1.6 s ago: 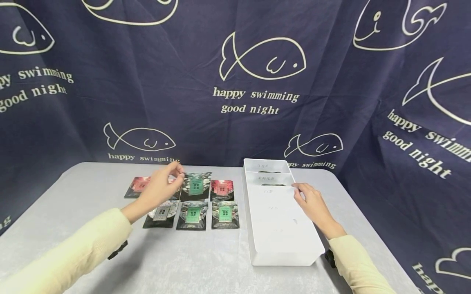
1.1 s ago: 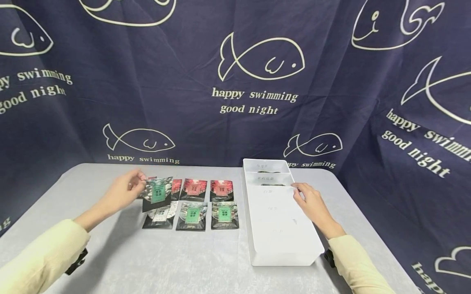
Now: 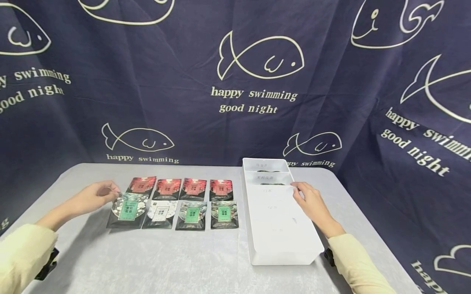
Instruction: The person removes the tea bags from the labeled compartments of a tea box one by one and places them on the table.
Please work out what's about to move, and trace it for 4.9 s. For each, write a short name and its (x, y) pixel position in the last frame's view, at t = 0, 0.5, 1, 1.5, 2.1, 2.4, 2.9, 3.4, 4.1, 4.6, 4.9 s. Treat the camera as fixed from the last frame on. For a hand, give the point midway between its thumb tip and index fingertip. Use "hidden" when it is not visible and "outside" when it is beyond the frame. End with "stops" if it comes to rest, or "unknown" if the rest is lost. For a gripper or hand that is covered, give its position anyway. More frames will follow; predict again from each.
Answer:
left hand: (121, 196) (123, 201) (124, 199) (148, 191) (192, 196) (211, 195) (237, 187) (256, 182) (266, 182) stops

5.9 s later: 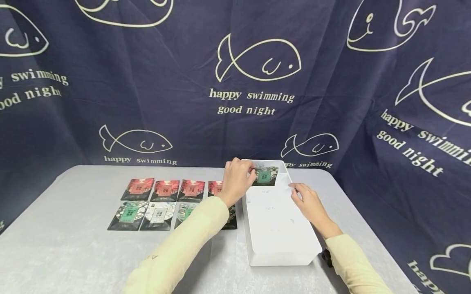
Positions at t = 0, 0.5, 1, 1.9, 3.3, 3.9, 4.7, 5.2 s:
green and black tea bag: (264, 176) (260, 166) (238, 174) (226, 231) (226, 251) stops
left hand: (258, 170) (252, 159) (230, 167) (217, 219) (217, 232) (229, 205) (249, 182) (256, 177)

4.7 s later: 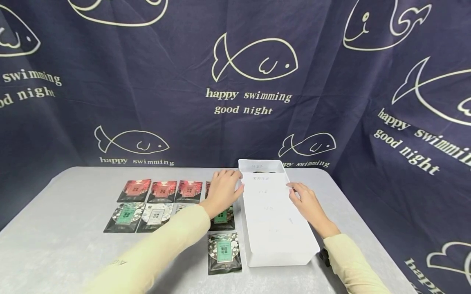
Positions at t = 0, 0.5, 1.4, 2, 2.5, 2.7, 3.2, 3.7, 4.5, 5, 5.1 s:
yellow and brown tea bag: (263, 172) (263, 172) (263, 172) (263, 172) (263, 172) (261, 172) (259, 171) (258, 166) (252, 168) (230, 181) (226, 182)
left hand: (247, 182) (254, 177) (258, 174) (259, 175) (258, 173) (257, 172) (254, 168) (254, 161) (248, 158) (225, 168) (220, 170)

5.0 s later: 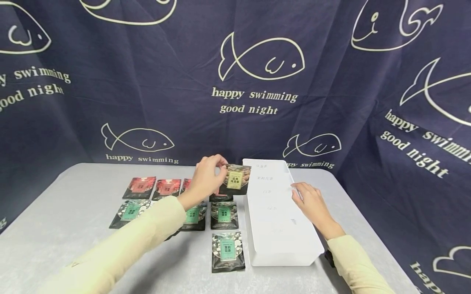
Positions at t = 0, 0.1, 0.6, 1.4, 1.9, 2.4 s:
yellow and brown tea bag: (235, 180) (230, 181) (208, 201) (195, 239) (192, 248) hidden
left hand: (230, 167) (225, 169) (201, 190) (188, 224) (186, 232) unknown

